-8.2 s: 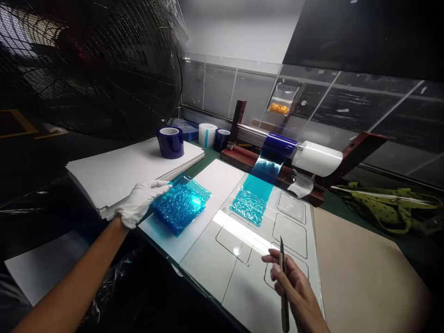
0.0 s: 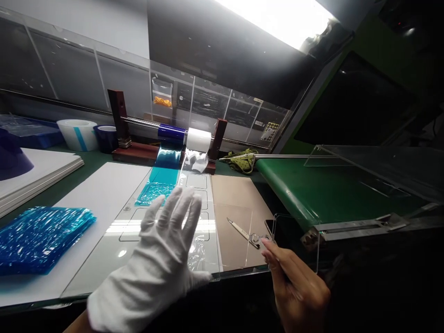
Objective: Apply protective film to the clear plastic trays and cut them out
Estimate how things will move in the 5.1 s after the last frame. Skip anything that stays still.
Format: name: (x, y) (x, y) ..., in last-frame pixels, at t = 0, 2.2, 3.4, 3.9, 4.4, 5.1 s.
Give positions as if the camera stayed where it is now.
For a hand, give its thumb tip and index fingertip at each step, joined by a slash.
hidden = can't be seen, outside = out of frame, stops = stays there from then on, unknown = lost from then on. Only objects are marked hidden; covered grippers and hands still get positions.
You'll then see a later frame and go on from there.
craft knife: (243, 233) (243, 233) (243, 233) (230, 236) (206, 304) (222, 309)
clear plastic tray: (219, 236) (188, 241) hidden hidden (186, 321) (207, 306)
left hand: (214, 269)/(196, 199) (153, 261)/(162, 212) unknown
right hand: (270, 253)/(263, 243) (224, 250)/(214, 202) (229, 209)/(233, 197) (227, 234)/(223, 238) outside/(204, 326) outside/(215, 325)

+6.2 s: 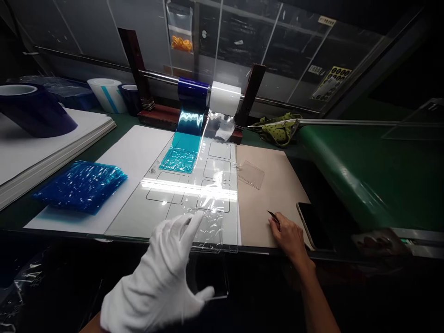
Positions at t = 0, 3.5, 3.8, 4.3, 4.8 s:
clear plastic tray: (207, 259) (194, 243) (206, 237) (195, 252) (215, 243)
left hand: (204, 279)/(200, 214) (209, 270)/(205, 223) (230, 256)/(198, 205) (202, 265)/(188, 211) (226, 258)/(212, 203)
right hand: (271, 219)/(271, 221) (251, 187)/(263, 200) (212, 218)/(225, 238) (216, 226)/(214, 246) (233, 218)/(232, 239)

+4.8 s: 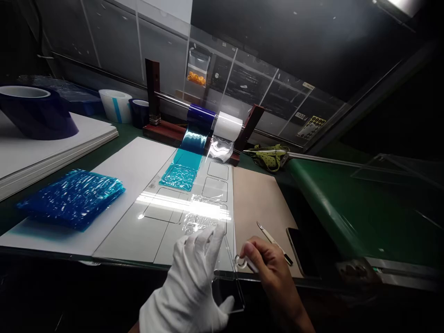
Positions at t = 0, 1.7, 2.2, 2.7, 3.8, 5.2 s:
craft knife: (275, 243) (275, 243) (275, 243) (272, 239) hidden (268, 237)
clear plastic tray: (223, 268) hidden hidden (198, 285) (203, 330) (197, 288)

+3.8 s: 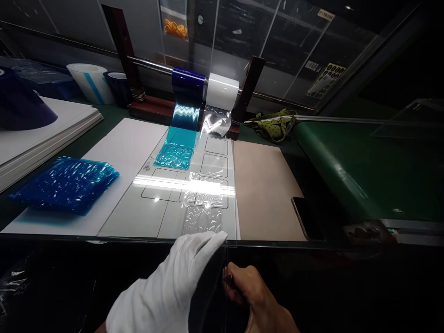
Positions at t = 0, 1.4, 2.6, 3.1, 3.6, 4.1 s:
clear plastic tray: (212, 287) (203, 256) (208, 174) (212, 173) (215, 197) (215, 197)
left hand: (202, 273)/(222, 232) (171, 217)/(230, 214) unknown

